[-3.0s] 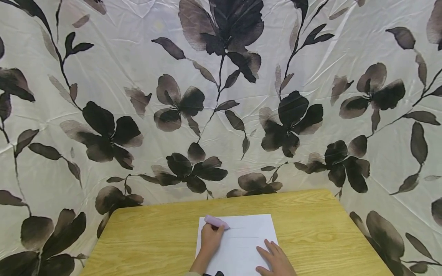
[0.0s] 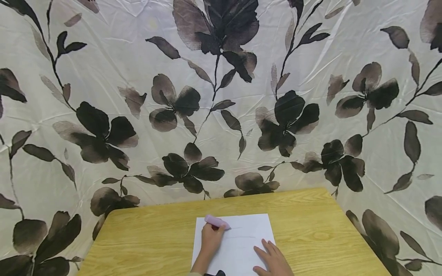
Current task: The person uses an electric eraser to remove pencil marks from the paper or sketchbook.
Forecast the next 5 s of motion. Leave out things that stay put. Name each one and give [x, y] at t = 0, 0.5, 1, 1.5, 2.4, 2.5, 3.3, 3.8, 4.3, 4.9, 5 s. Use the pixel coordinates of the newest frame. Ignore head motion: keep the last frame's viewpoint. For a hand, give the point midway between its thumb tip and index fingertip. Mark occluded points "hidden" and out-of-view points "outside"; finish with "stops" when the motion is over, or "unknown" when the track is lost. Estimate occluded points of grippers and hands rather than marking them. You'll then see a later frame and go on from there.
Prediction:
purple electric eraser: [217, 222] [219, 222] [218, 221] [221, 222] [222, 221] [225, 221] [224, 221] [225, 221] [225, 221] [228, 220] [230, 221]
left hand: [216, 222] [217, 223] [218, 222] [221, 222] [222, 221] [224, 221] stops

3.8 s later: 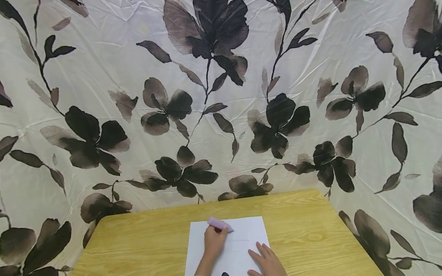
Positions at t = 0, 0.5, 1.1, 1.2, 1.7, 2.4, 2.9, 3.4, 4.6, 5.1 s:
purple electric eraser: [220, 225] [219, 224] [222, 224] [224, 224] [211, 226] [214, 225] [219, 225] [206, 227] [194, 239] [197, 239]
left hand: [219, 225] [218, 225] [220, 225] [221, 225] [210, 226] [213, 226] [217, 225] [207, 228] [195, 239] [196, 238]

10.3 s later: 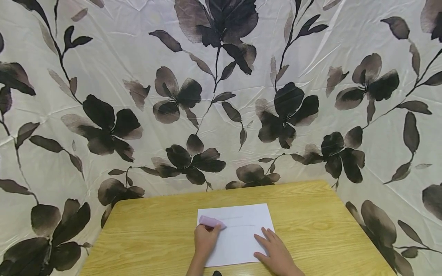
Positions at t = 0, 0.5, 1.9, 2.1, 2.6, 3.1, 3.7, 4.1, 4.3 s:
purple electric eraser: [212, 222] [211, 222] [215, 221] [215, 220] [218, 221] [219, 221] stops
left hand: [211, 223] [211, 223] [214, 222] [214, 222] [216, 222] [217, 222] stops

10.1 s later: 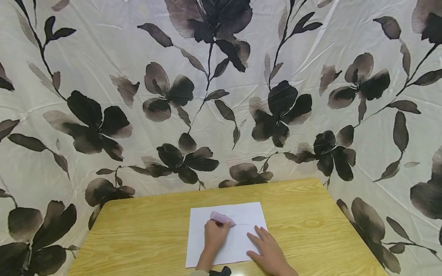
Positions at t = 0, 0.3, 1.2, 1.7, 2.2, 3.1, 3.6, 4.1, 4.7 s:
purple electric eraser: [222, 219] [223, 218] [225, 218] [226, 218] [227, 218] [227, 217] [225, 218] [225, 218] [232, 217]
left hand: [221, 220] [222, 220] [223, 220] [224, 219] [225, 219] [227, 219] [224, 219] [224, 218] [230, 218]

